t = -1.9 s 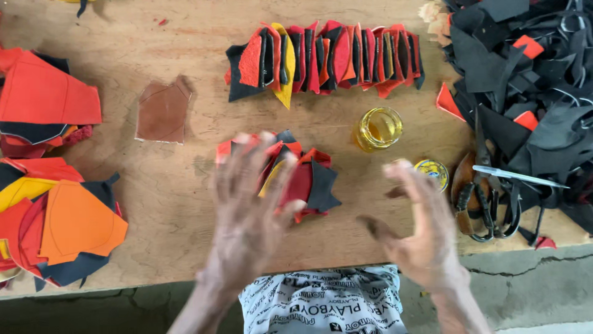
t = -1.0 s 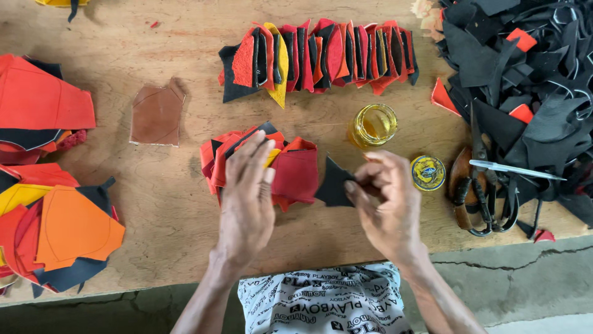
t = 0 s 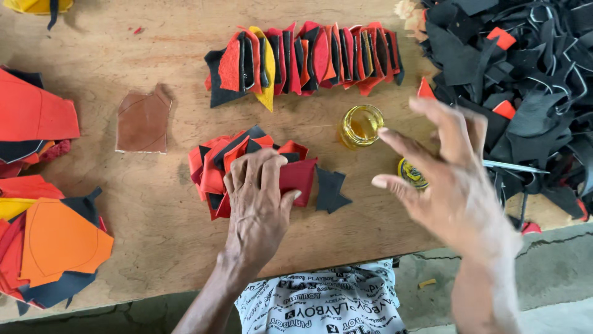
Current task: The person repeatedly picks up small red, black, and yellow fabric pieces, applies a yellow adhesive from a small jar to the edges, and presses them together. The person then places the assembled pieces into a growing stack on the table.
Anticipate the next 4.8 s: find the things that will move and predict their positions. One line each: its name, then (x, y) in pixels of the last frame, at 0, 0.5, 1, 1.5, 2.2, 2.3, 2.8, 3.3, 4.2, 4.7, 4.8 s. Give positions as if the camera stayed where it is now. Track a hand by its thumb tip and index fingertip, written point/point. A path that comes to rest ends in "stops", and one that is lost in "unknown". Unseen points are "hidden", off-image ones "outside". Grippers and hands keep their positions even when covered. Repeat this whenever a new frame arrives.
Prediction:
crimson leather piece: (296, 180) (293, 167) (292, 161) (306, 173) (294, 174) (291, 171) (282, 162) (292, 186) (238, 149) (201, 86) (198, 81)
left hand: (297, 194)/(282, 161) (278, 169)/(277, 160) (294, 172)/(282, 145) (291, 179)/(288, 140) (286, 178)/(285, 139) (283, 175)/(282, 137) (280, 169)/(274, 133) (287, 187)/(286, 147) (245, 157)/(226, 115) (210, 127)/(207, 92) (213, 96)/(203, 83)
right hand: (375, 186)/(382, 137) (371, 164)/(365, 132) (389, 171)/(381, 138) (344, 217)/(366, 136) (324, 235)/(317, 167) (320, 229)/(313, 176) (322, 218)/(302, 206) (341, 189)/(311, 173) (319, 228)/(291, 225) (335, 198)/(327, 175) (338, 195)/(331, 168)

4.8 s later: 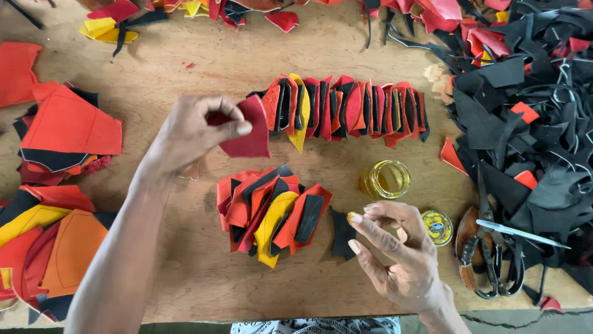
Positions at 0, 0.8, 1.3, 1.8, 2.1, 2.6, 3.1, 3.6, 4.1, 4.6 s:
small black leather piece: (343, 235) (343, 235) (343, 235) (360, 229) (311, 173) (315, 189) (334, 208) (333, 203) (331, 200) (332, 199)
crimson leather piece: (246, 130) (256, 103) (249, 108) stops
left hand: (251, 137)/(243, 125) (256, 104)/(254, 86) (334, 228)/(341, 209) (349, 228)/(354, 223) (302, 188)/(289, 170) (318, 205)/(316, 171) (324, 227)/(330, 182) (323, 221)/(327, 175) stops
right hand: (357, 242)/(355, 219) (364, 231)/(368, 202) (389, 237)/(394, 208) (394, 215)/(389, 176) (403, 205)/(389, 172) (439, 210)/(468, 190) (348, 263)/(368, 194) (347, 260)/(350, 207) (343, 262)/(350, 217) (361, 244)/(341, 217)

